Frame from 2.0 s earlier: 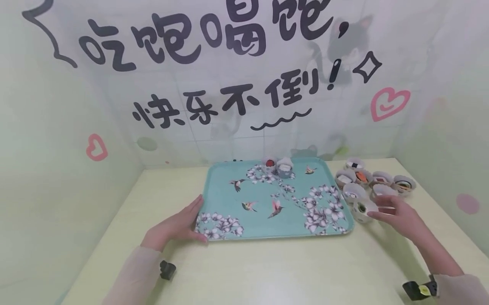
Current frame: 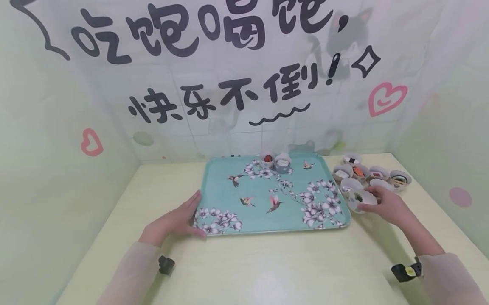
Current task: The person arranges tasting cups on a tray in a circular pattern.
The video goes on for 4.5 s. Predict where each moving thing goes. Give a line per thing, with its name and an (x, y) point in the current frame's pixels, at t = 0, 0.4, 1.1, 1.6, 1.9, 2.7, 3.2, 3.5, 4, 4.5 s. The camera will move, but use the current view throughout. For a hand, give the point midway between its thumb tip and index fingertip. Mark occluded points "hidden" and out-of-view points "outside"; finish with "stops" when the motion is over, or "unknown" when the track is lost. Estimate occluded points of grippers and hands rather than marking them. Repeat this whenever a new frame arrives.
cream cup with green sushi: (362, 201) (358, 196) (343, 189) (329, 183) (319, 179) (300, 174) (296, 174) stops
right hand: (354, 198) (350, 193) (335, 186) (319, 179) (310, 176) (293, 170) (289, 171) (289, 171) (289, 171) (293, 170)

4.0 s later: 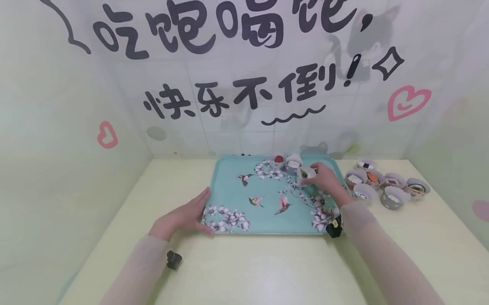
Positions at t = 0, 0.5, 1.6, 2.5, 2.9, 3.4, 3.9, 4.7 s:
right hand: (300, 173) (304, 172) (325, 173) (351, 175) (361, 177) (364, 182) (363, 188) (361, 191)

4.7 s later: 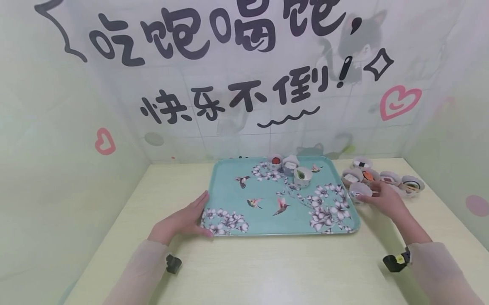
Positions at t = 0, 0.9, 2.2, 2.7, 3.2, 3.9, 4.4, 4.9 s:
pale lavender cup with white and purple sushi: (361, 192) (361, 194) (355, 187) (346, 187) (337, 188) (326, 187) (317, 188) (311, 190)
right hand: (357, 190) (355, 192) (348, 185) (339, 185) (330, 185) (317, 185) (310, 185) (304, 187)

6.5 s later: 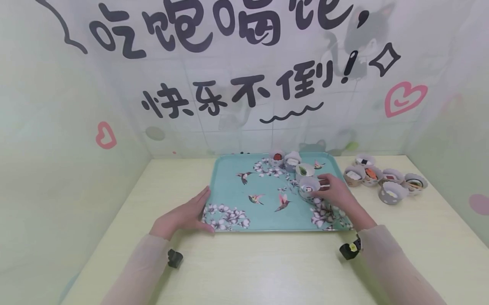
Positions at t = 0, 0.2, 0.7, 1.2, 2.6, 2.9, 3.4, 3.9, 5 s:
right hand: (306, 184) (310, 184) (320, 184) (330, 184) (367, 181) (373, 181) (395, 176) (400, 180) (390, 188)

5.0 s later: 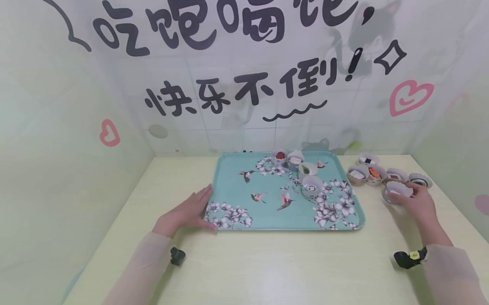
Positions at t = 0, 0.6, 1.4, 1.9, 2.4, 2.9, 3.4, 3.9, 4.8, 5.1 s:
gray cup with pale yellow sushi: (397, 192) (398, 192) (398, 192) (395, 193) (387, 194) (377, 196) (360, 196) (341, 198) (318, 200) (313, 202)
right hand: (394, 188) (394, 189) (393, 189) (390, 190) (381, 190) (369, 193) (352, 193) (333, 194) (309, 197) (305, 199)

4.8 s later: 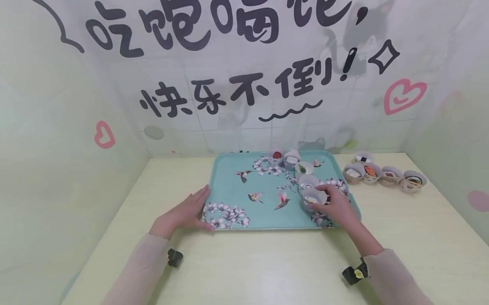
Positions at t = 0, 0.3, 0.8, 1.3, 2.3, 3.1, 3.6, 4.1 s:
right hand: (306, 197) (302, 199) (300, 200) (303, 198) (340, 176) (381, 171) (408, 168) (417, 170)

